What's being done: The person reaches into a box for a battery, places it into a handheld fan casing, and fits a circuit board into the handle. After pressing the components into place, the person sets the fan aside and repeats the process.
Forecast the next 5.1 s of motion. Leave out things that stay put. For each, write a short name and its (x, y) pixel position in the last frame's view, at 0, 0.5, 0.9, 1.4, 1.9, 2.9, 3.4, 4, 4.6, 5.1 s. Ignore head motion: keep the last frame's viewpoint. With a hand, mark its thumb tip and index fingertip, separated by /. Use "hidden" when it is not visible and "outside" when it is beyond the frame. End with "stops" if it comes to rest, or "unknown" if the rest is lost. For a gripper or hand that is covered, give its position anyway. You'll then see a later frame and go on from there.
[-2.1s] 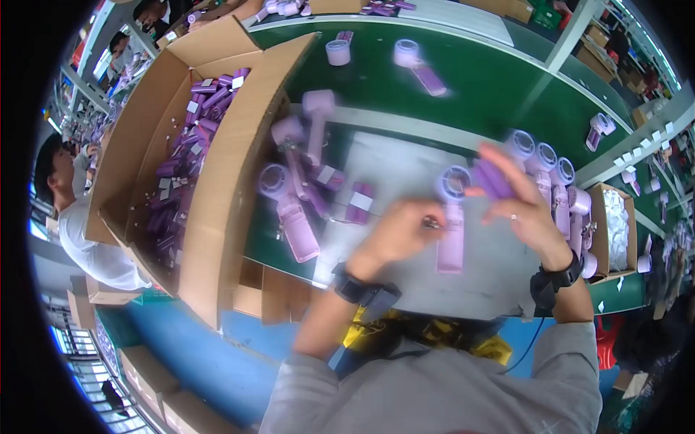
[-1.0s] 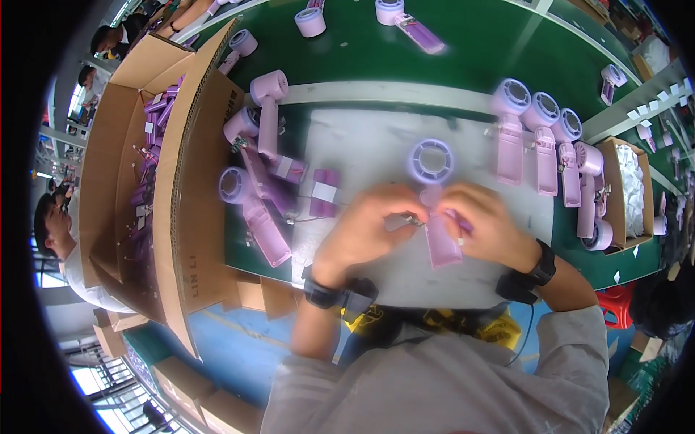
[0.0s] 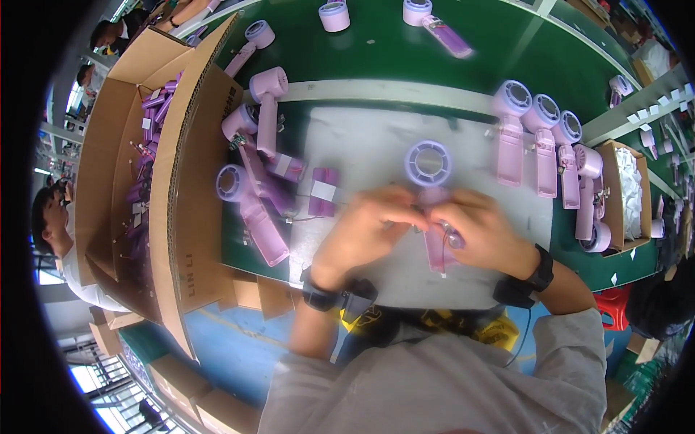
purple battery pack: (453, 235) (469, 219) (461, 213) (458, 221) (457, 227) (458, 231) (454, 225) (458, 219) stops
small green circuit board: (418, 212) (412, 215) (407, 213) (407, 212) (404, 212) (412, 208) (428, 206) (438, 207) stops
left hand: (401, 230)/(421, 221) (413, 230)/(425, 214) (407, 228)/(419, 213) (417, 226)/(416, 216) (415, 222)/(415, 217) (411, 226)/(414, 197) (409, 222)/(427, 194) (410, 219)/(424, 200) (418, 219)/(425, 204) (417, 217)/(423, 203)
right hand: (443, 232)/(436, 218) (444, 218)/(442, 198) (442, 214)/(442, 198) (433, 223)/(435, 213) (432, 225)/(430, 216) (433, 224)/(429, 217) (430, 219)/(433, 194) stops

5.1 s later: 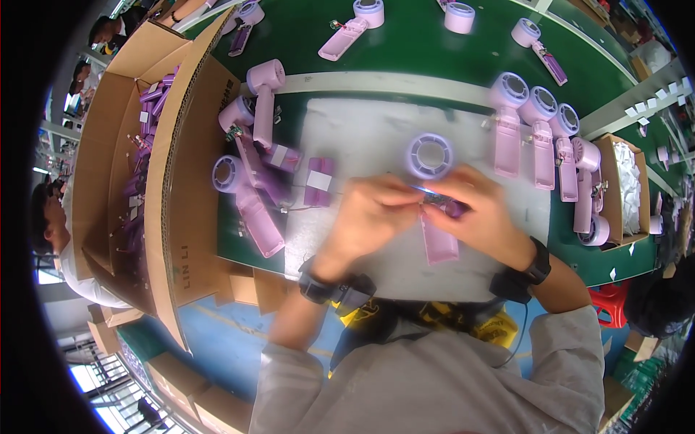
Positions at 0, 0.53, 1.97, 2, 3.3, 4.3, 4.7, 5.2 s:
purple battery pack: (453, 206) (461, 201) (465, 200) (464, 201) (458, 213) (462, 210) (471, 210) (471, 210)
left hand: (414, 209)/(420, 194) (417, 216)/(423, 182) (419, 205)/(440, 191) (419, 205)/(441, 192) (414, 208)/(432, 191) (417, 209)/(434, 191) (427, 209)/(445, 192) (433, 207)/(450, 188)
right hand: (429, 210)/(427, 186) (435, 200)/(435, 182) (440, 208)/(447, 186) (440, 209)/(447, 187) (474, 223)/(477, 221) (484, 217)/(484, 206) (531, 142)/(537, 137) (549, 130)/(552, 131)

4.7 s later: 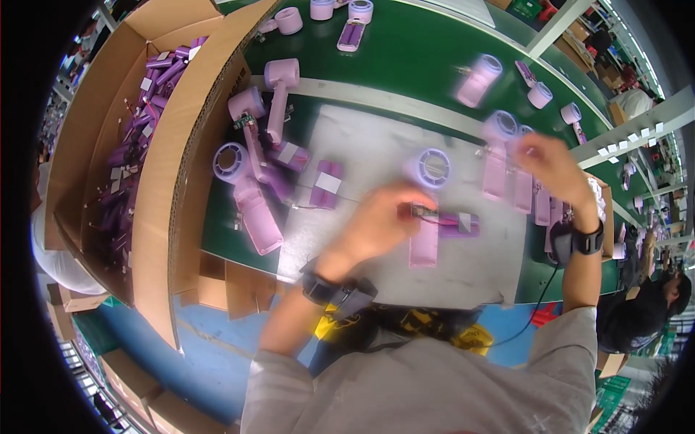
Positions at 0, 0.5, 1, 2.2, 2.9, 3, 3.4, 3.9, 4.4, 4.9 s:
purple battery pack: (458, 225) (458, 225) (458, 225) (460, 223) (462, 247) (463, 243) (443, 247) (424, 244) (426, 239) (425, 235)
pink handheld fan casing: (479, 79) (479, 79) (496, 87) (309, 127) stops
left hand: (413, 222)/(432, 207) (419, 220)/(437, 204) (427, 218)/(442, 202) (423, 218)/(438, 201) (414, 217)/(424, 198) (411, 216)/(423, 196) (410, 219)/(426, 200) (406, 222)/(424, 201) (408, 221)/(426, 201) (414, 243)/(424, 203)
right hand: (513, 168)/(518, 165) (527, 160)/(529, 161) (474, 108)/(479, 102) (461, 239)/(453, 203) (473, 278)/(436, 223) (471, 281)/(436, 222) (447, 282)/(431, 225) (423, 275)/(423, 234) (424, 270)/(427, 241) (419, 259)/(422, 222)

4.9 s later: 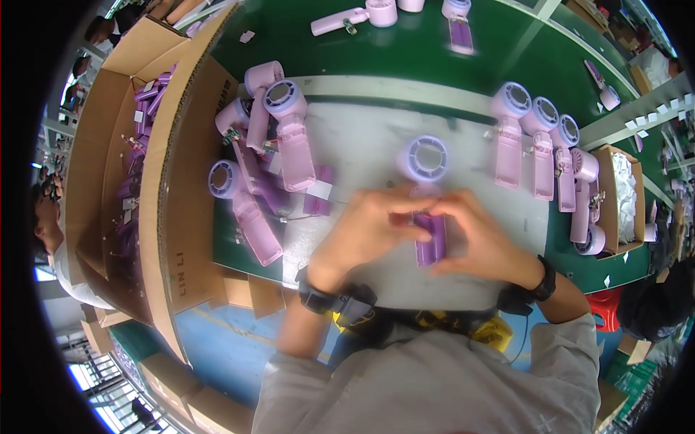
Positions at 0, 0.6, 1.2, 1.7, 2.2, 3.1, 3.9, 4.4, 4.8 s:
pink handheld fan casing: (428, 197) (433, 203) (474, 47) (503, 45) stops
purple battery pack: (430, 238) (437, 246) (468, 66) (506, 62) stops
pink handheld fan casing: (356, 17) (356, 17) (356, 17) (398, 26) (405, 188) (440, 216) (446, 201) stops
purple battery pack: (318, 191) (318, 191) (318, 191) (318, 191) (308, 210) (473, 201) (464, 232) (458, 240) (469, 233)
small green circuit board: (350, 27) (350, 27) hidden hidden (379, 191) (417, 226) (432, 222) (434, 212) (432, 221)
left hand: (425, 240)/(435, 197) (436, 239)/(448, 201) (427, 187)/(428, 170) (444, 184)/(449, 173) (334, 199)/(319, 188) (418, 221)/(416, 186) (422, 234)/(429, 209) (413, 232)/(429, 220) (419, 230)/(432, 211)
right hand: (432, 257)/(432, 218) (444, 256)/(443, 227) (468, 83)/(475, 67) (418, 35)/(406, 18) (473, 186)/(462, 180) (445, 197)/(456, 193) (441, 228)/(449, 223) (440, 231)/(442, 220) (441, 232)/(439, 220)

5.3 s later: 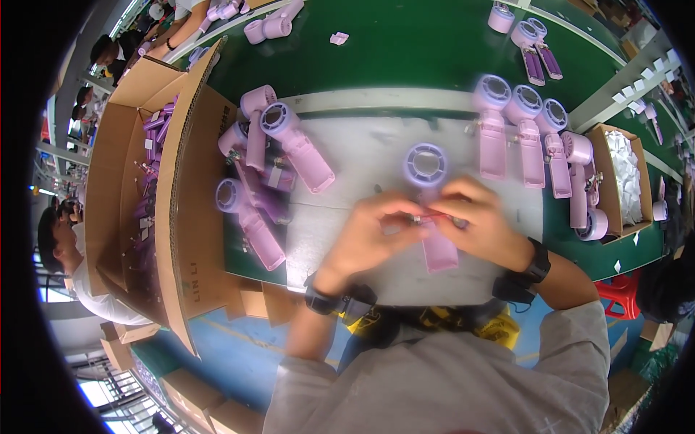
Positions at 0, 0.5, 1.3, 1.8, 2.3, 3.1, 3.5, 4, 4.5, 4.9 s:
purple battery pack: (458, 220) (456, 228) (461, 227) (459, 228) (457, 224) (460, 220) (462, 213) (471, 211) (467, 223) (462, 229)
small green circuit board: (417, 219) (414, 216) (409, 211) (411, 212) (425, 211) (440, 211) (437, 206) (436, 209) stops
left hand: (420, 230)/(424, 216) (417, 221)/(419, 217) (412, 231)/(416, 202) (411, 230)/(409, 203) (411, 226)/(427, 196) (416, 223)/(426, 203) (422, 223)/(428, 197) stops
right hand: (436, 218)/(432, 209) (429, 223)/(433, 218) (429, 229)/(425, 218) (429, 225)/(426, 216) (433, 225)/(431, 202) (438, 220)/(434, 197) (434, 216)/(436, 195) (446, 212)/(447, 198) (450, 219)/(447, 207) (447, 220)/(448, 207)

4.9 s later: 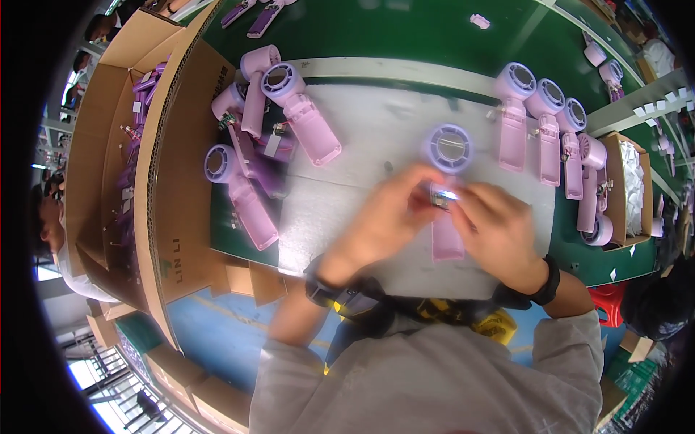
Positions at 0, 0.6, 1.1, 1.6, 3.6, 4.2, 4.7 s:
pink handheld fan casing: (448, 190) (449, 190) (450, 189) (448, 188) (440, 177) (443, 181) (440, 183)
purple battery pack: (467, 217) (472, 220) (471, 216) (471, 205) (467, 200) (470, 200) (478, 205)
right hand: (454, 207)/(457, 192) (456, 207)/(460, 197) (457, 203)/(458, 188) (454, 218)/(457, 196) (486, 212)/(485, 205) (491, 215)/(491, 204) (594, 81)/(600, 73)

